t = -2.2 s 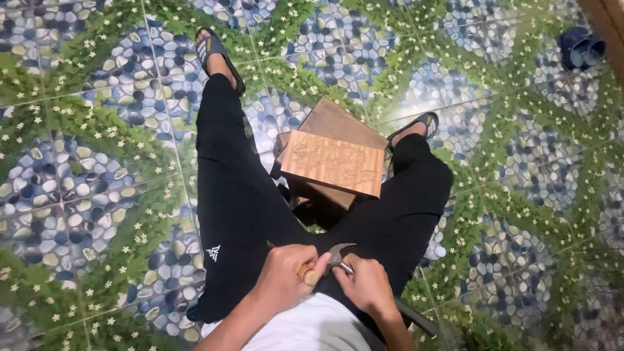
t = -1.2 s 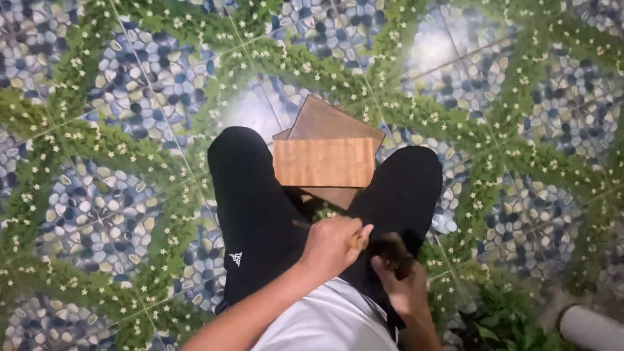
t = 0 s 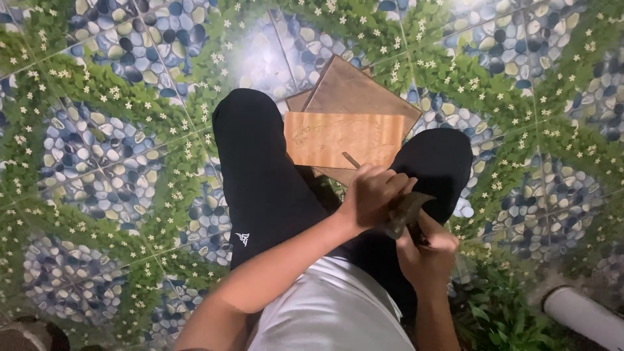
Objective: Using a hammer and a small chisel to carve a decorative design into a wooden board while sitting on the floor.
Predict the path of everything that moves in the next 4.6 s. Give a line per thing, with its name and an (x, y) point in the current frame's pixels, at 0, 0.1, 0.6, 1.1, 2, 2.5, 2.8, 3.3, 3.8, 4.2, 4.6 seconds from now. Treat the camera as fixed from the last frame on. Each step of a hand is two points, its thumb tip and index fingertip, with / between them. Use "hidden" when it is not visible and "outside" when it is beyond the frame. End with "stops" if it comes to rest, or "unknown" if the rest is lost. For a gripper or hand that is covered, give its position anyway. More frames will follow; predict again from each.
claw hammer: (414, 224) (414, 224) (414, 219) (412, 219) (416, 218) (422, 217) (421, 216) (421, 214) (421, 214) (424, 213) (424, 208)
left hand: (409, 180)/(397, 190) (410, 177)/(395, 192) (406, 172)/(394, 189) (405, 177)/(394, 189) (409, 174)/(399, 186) (408, 178)/(403, 186) (404, 185)/(403, 186) (406, 179)/(408, 176) (404, 181)/(406, 177) (406, 184)/(405, 179) (410, 180)/(411, 167)
right hand: (399, 227)/(403, 213) (403, 229)/(406, 208) (408, 226)/(410, 215) (404, 224)/(405, 215) (410, 221)/(411, 218) (418, 223)/(418, 215) (416, 222)/(417, 223) (416, 217)/(419, 214) (416, 220)/(418, 223) (418, 220)/(419, 207) (412, 209)/(418, 205)

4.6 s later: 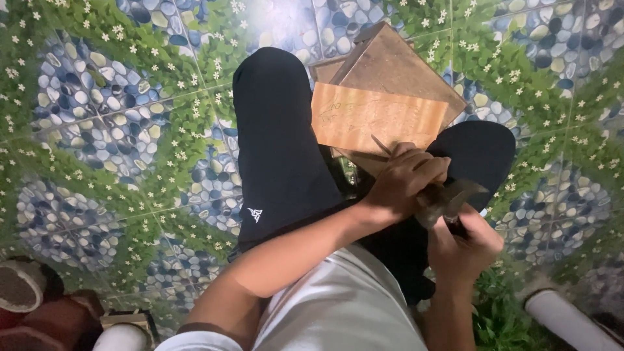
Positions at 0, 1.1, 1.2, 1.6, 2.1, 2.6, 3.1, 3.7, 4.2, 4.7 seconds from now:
claw hammer: (451, 212) (498, 229) (540, 264) (469, 207) (525, 208) (488, 194) (551, 214) (494, 169) (488, 158) (482, 157)
small wooden-handled chisel: (406, 167) (403, 151) (398, 151) (394, 148) (405, 148) (404, 151) (407, 144) (417, 151) (409, 149) (411, 148)
left hand: (442, 180)/(447, 167) (444, 144)/(429, 156) (434, 140)/(420, 153) (428, 134)/(417, 144) (434, 143)/(428, 148) (445, 157)/(433, 158) (434, 145)/(429, 150) (455, 162)/(460, 139) (451, 159)/(446, 154) (455, 165)/(446, 160)
right hand: (438, 210)/(445, 207) (486, 240)/(491, 236) (523, 263)/(519, 248) (458, 228)/(458, 236) (511, 219)/(504, 210) (485, 214)/(484, 209) (525, 229)/(525, 213) (471, 186)/(494, 171) (455, 172)/(486, 154) (445, 171)/(481, 154)

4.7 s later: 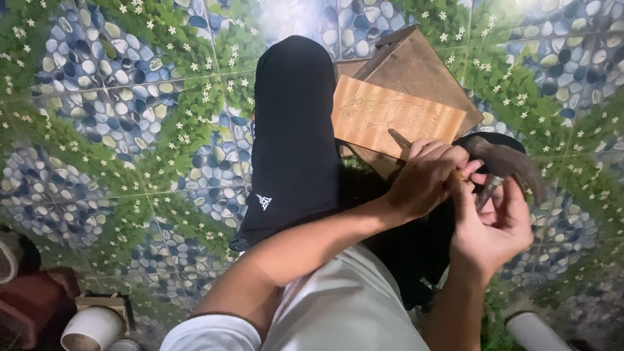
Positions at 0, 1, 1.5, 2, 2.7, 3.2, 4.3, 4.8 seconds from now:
claw hammer: (499, 173) (498, 175) (499, 174) (517, 176) (542, 251) (477, 208) (564, 256) (541, 260)
left hand: (471, 178)/(463, 172) (474, 182)/(462, 174) (474, 183)/(460, 177) (469, 175)/(473, 164) (473, 158)/(448, 172) (463, 179)/(473, 163) (477, 159)/(463, 167) (470, 158)/(450, 174)
right hand: (461, 183)/(498, 170) (466, 183)/(490, 170) (465, 184)/(493, 169) (504, 197)/(520, 173) (521, 239)/(511, 227) (479, 226)/(481, 213) (515, 264)/(517, 221) (521, 266)/(500, 248)

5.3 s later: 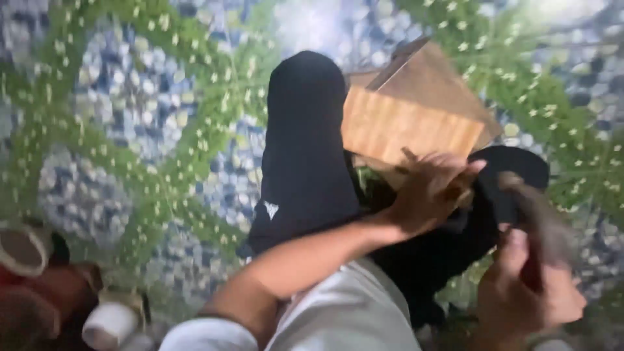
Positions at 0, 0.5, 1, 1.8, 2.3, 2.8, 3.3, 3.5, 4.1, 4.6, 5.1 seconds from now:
claw hammer: (536, 226) (504, 186) (500, 185) (493, 186) (491, 183) (487, 179) (557, 204) (522, 217) (560, 240) (558, 220) (499, 181)
small wooden-handled chisel: (437, 175) (437, 166) (441, 163) (436, 164) (432, 162) (431, 162) (430, 156) (431, 156) (433, 154) (433, 160) (436, 162)
left hand: (471, 180)/(481, 162) (477, 184)/(479, 179) (475, 195)/(472, 179) (468, 186)/(468, 176) (466, 184)/(469, 169) (467, 181)/(458, 177) (474, 147)/(463, 158) (475, 156)/(462, 159) (474, 148)/(460, 155) (475, 157)/(461, 161) (472, 183)/(474, 166)
right hand: (517, 229)/(517, 228) (477, 184)/(481, 202) (479, 189)/(490, 177) (469, 190)/(487, 173) (469, 189)/(488, 168) (463, 187)/(482, 162) (543, 220)/(533, 206) (512, 217)/(509, 201) (528, 252)/(526, 201) (528, 217)/(520, 179) (472, 184)/(486, 173)

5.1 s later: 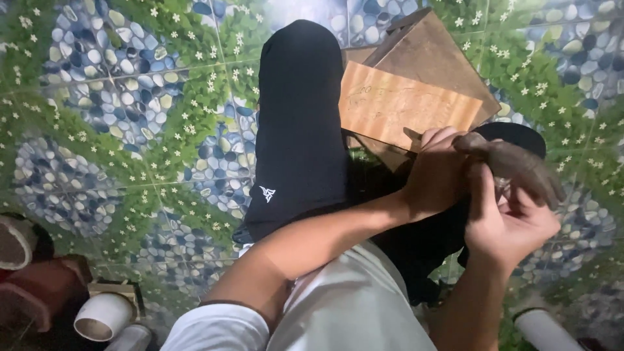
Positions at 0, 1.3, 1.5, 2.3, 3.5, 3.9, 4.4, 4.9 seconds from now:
claw hammer: (511, 170) (517, 179) (517, 179) (580, 207) (532, 191) (531, 205) (470, 218) (528, 286)
left hand: (481, 172)/(485, 154) (495, 164)/(501, 155) (494, 162)/(499, 156) (491, 152)/(462, 175) (485, 153)/(474, 158) (484, 167)/(487, 165) (486, 170)/(481, 176) (492, 155)/(489, 155)
right hand: (483, 172)/(498, 161) (491, 175)/(507, 162) (490, 174)/(506, 161) (583, 234)/(554, 242) (539, 215)/(525, 197) (512, 224)/(525, 221) (453, 235)/(456, 220) (562, 280)/(544, 274)

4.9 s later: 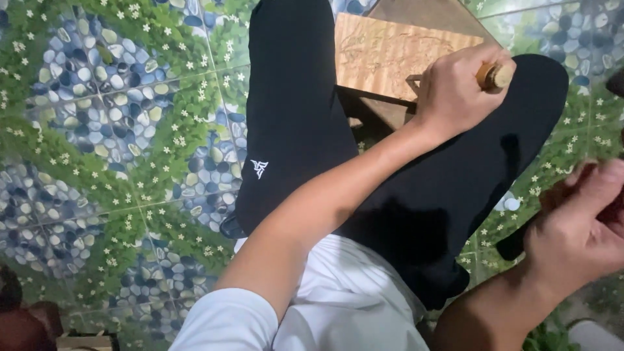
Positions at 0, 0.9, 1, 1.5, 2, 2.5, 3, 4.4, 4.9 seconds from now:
claw hammer: (575, 190) (582, 94) (574, 88) (543, 67) (534, 54) (514, 45) (507, 47) hidden hidden
small wooden-handled chisel: (460, 77) (458, 82) (461, 74) (459, 89) (470, 87) stops
left hand: (502, 65)/(499, 65) (492, 78)/(489, 84) (498, 76)/(499, 72) (500, 80)/(496, 85) (496, 96)/(513, 69) (510, 90)/(520, 70) (513, 90)/(521, 79) (523, 81)/(516, 75) (517, 81)/(510, 76)
right hand: (611, 167)/(589, 171) (569, 150)/(586, 115) (581, 163)/(561, 158) (512, 80)/(521, 78) (523, 84)/(506, 81) (519, 86)/(494, 86) (518, 88)/(497, 74) unknown

